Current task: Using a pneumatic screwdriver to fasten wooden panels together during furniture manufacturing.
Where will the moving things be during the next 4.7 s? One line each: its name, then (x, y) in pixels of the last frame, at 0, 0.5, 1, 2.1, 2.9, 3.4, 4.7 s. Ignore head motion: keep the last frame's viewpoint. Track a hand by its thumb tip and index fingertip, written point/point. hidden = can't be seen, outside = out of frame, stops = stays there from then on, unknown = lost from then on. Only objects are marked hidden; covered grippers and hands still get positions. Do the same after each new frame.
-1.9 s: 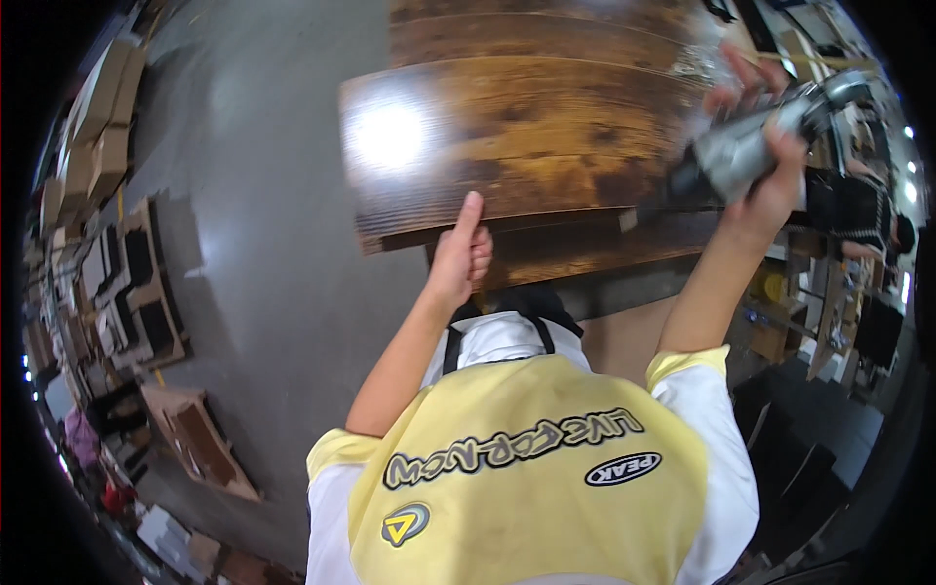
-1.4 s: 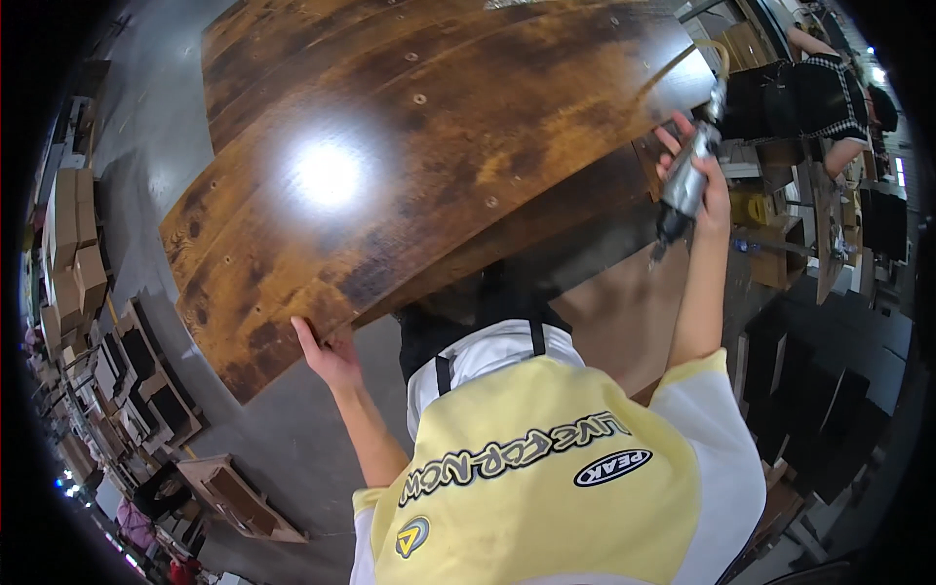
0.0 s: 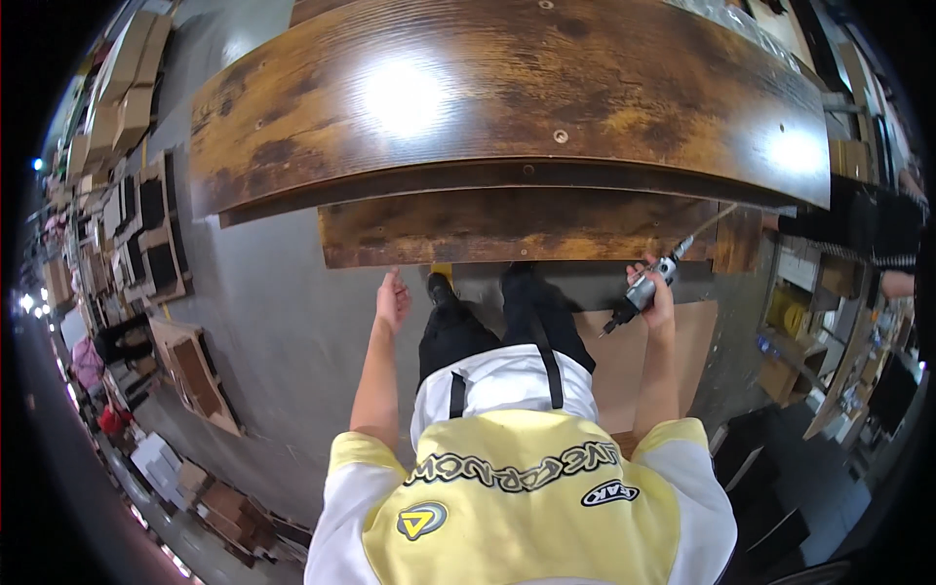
silver pneumatic screwdriver: (643, 290) (719, 308) (374, 276) (328, 304) (300, 170) (254, 67) (237, 142)
small brass threaded insert: hidden hidden (326, 285) (302, 294) (301, 199) (234, 132) hidden
left hand: (398, 270)/(395, 289) (424, 282)/(444, 295) (321, 294)/(340, 300) (295, 300)/(323, 311) (303, 212)/(288, 210) (311, 137)/(297, 146) (242, 145)/(264, 131)
right hand: (648, 274)/(648, 258) (770, 303)/(769, 239) (371, 272)/(426, 165) (305, 311)/(352, 196) (262, 130)/(332, 40) (245, 53)/(241, 9) (199, 110)/(263, 4)

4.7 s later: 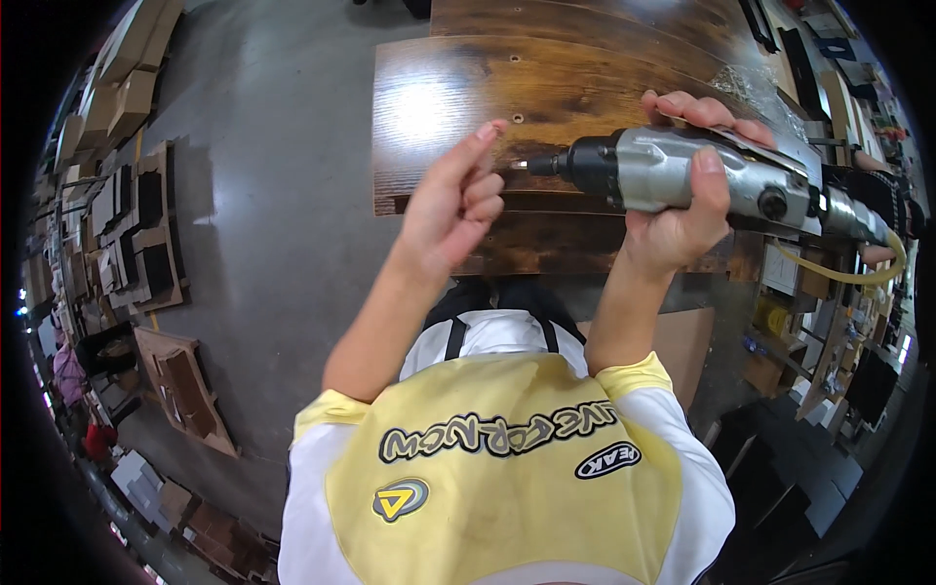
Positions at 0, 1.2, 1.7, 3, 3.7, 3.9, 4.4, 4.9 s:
silver pneumatic screwdriver: (676, 170) (700, 208) (680, 188) (632, 120) (586, 62) (584, 62) (580, 64) (680, 226)
handful of brass inserts: hidden hidden hidden hidden hidden (455, 284) (473, 314) (504, 306)
small brass threaded insert: hidden (525, 158) (532, 153) (529, 143) (511, 119) (511, 120) (508, 122) (523, 121)
left hand: (483, 134)/(501, 129) (515, 161)/(521, 176) (520, 158)/(528, 172) (458, 192)/(494, 205) (471, 248)/(487, 263) (461, 258)/(475, 261) (484, 297)/(500, 289) (500, 279)/(512, 303)
right hand: (706, 147)/(745, 119) (745, 208)/(797, 177) (712, 179)/(770, 156) (608, 101)/(659, 62) (543, 52)/(583, 18) (541, 53)/(579, 20) (549, 40)/(582, 7) (711, 217)/(729, 163)

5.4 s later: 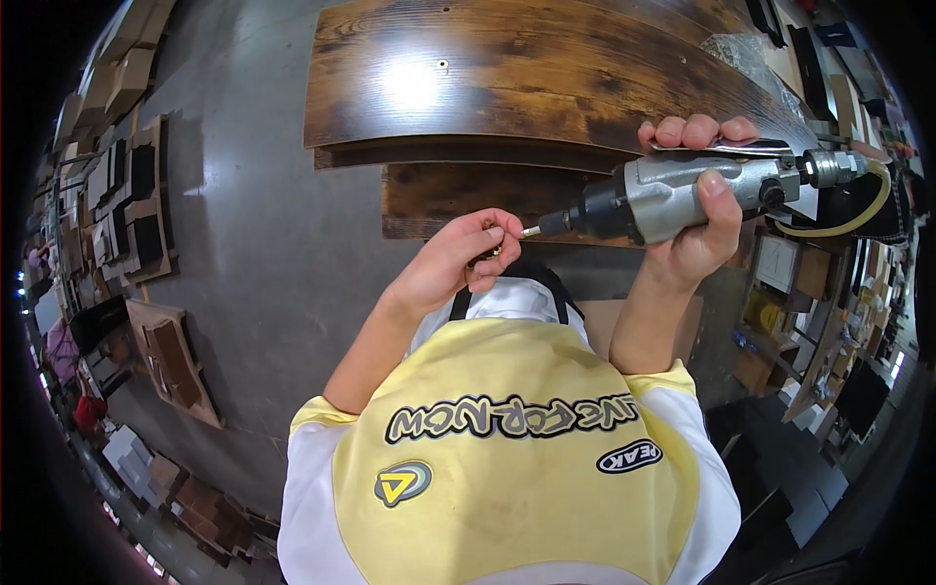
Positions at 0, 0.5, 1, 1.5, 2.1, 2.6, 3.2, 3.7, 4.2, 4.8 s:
silver pneumatic screwdriver: (682, 193) (702, 211) (685, 199) (709, 208) (696, 207) (637, 222) (579, 76) (591, 60) outside outside
small brass threaded insert: hidden (538, 253) (546, 261) (558, 254) (547, 247) (496, 225) (477, 103) (480, 103) (470, 37) (464, 8)
left hand: (500, 225)/(512, 235) (562, 265)/(549, 267) (563, 274)/(543, 270) (572, 261)/(555, 285) (544, 255)/(540, 264) (468, 229)/(470, 217) (474, 115)/(478, 98) (477, 112)/(471, 105) (471, 66)/(473, 50) (457, 67)/(456, 63)
right hand: (717, 182)/(736, 125) (733, 203)/(750, 147) (715, 175)/(717, 141) (738, 196)/(746, 157) (735, 195)/(745, 151) (686, 209)/(727, 159) (566, 39)/(634, 16) (589, 25)/(642, 4) outside outside

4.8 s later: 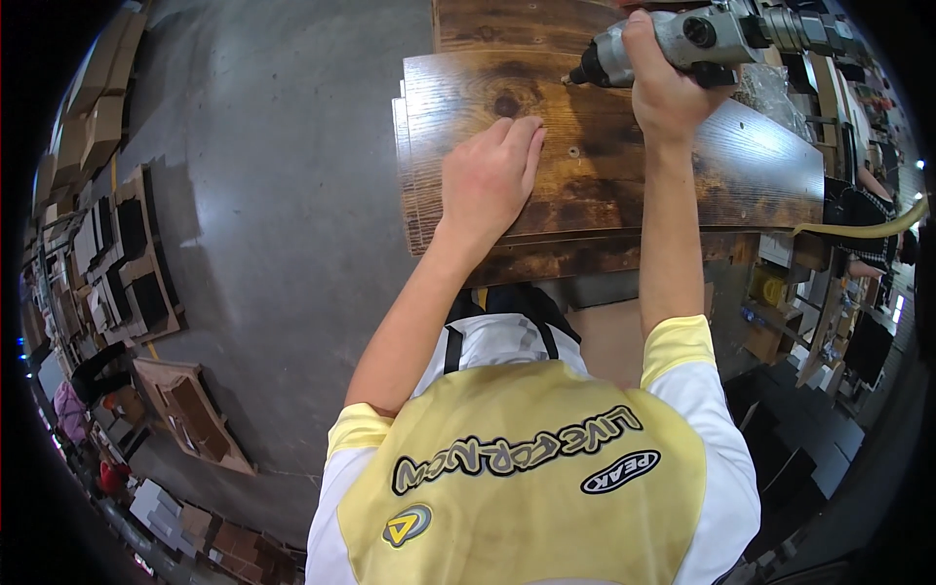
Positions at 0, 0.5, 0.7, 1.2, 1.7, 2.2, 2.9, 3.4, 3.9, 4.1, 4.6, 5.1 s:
silver pneumatic screwdriver: (665, 44) (644, 33) (647, 36) (738, 63) (788, 253) (822, 255) (818, 248) (820, 250) (809, 239) (810, 239) (809, 232) (804, 227)
small brass threaded insert: hidden hidden hidden hidden (611, 215) (692, 230) (697, 243) (691, 235) (691, 217) (709, 210) (736, 213) (731, 210)
left hand: (539, 133)/(535, 126) (536, 132)/(525, 141) (527, 128)/(528, 135) (533, 114)/(533, 128) (646, 205)/(630, 256) (741, 239)/(723, 274) (737, 252)/(727, 287) (722, 257)/(721, 244) (722, 237)/(723, 229) (715, 218)/(714, 214) (684, 242)/(679, 234) (654, 292)/(665, 289)
right hand: (639, 14)/outside (605, 8)/(627, 4) (617, 4)/(635, 2) (756, 49)/(798, 50) (826, 262)/(842, 221) (847, 256)/(856, 228) (837, 249)/(848, 216) (840, 251)/(850, 223) (821, 230)/(836, 208) (811, 225)/(834, 209) (798, 215)/(827, 199) (792, 211)/(818, 200)

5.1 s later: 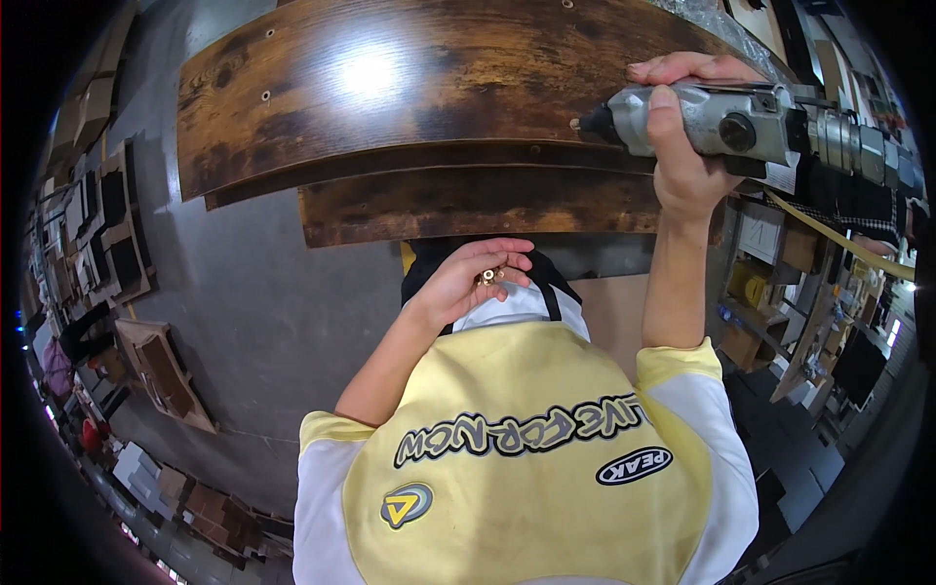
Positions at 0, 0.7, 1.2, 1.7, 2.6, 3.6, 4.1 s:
silver pneumatic screwdriver: (690, 120) (693, 108) (731, 222) (737, 225) (731, 215) (632, 10) outside
small brass threaded insert: hidden hidden (549, 230) (569, 225) (572, 216) (561, 39) (570, 13)
left hand: (503, 252)/(526, 250) (515, 268)/(529, 272) (562, 244)/(555, 233) (590, 239)/(587, 227) (589, 225)/(576, 222) (575, 49)/(552, 33) (578, 132)/(557, 79)
right hand: (657, 94)/(708, 63) (647, 78)/(699, 37) (770, 221)/(798, 159) (766, 220)/(794, 172) (757, 200)/(786, 160) outside outside

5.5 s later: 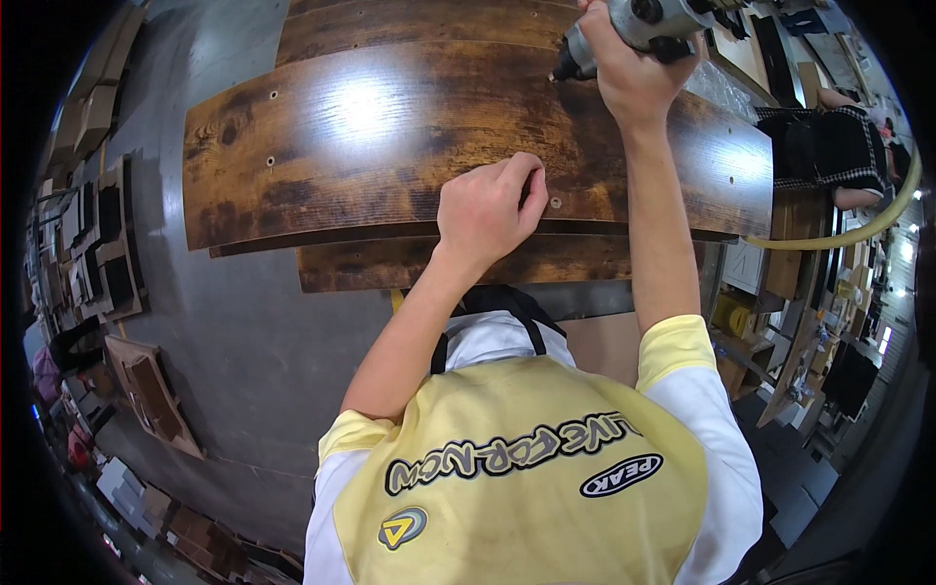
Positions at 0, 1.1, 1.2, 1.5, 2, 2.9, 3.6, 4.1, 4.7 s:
silver pneumatic screwdriver: (626, 26) (708, 292) (720, 291) (760, 286) (770, 288) (765, 290) (786, 209) (781, 172) (779, 177)
small brass threaded insert: (553, 78) (533, 78) stops
small brass threaded insert: hidden hidden hidden (644, 305) (669, 308) (663, 316) (716, 204) (733, 180) (735, 182)
left hand: (540, 172)/(538, 169) (573, 302)/(576, 314) (585, 304)/(588, 314) (644, 316)/(645, 301) (669, 317)/(666, 303) (658, 321)/(660, 311) (692, 204)/(686, 198) (681, 204)/(677, 203) (685, 208)/(683, 208)
right hand: (592, 2)/outside (737, 286)/(753, 252) (745, 286)/(760, 252) (782, 283)/(790, 251) (781, 284)/(793, 250) (775, 283)/(785, 251) (774, 186)/(799, 182) (769, 151)/(793, 145) (765, 153)/(790, 152)

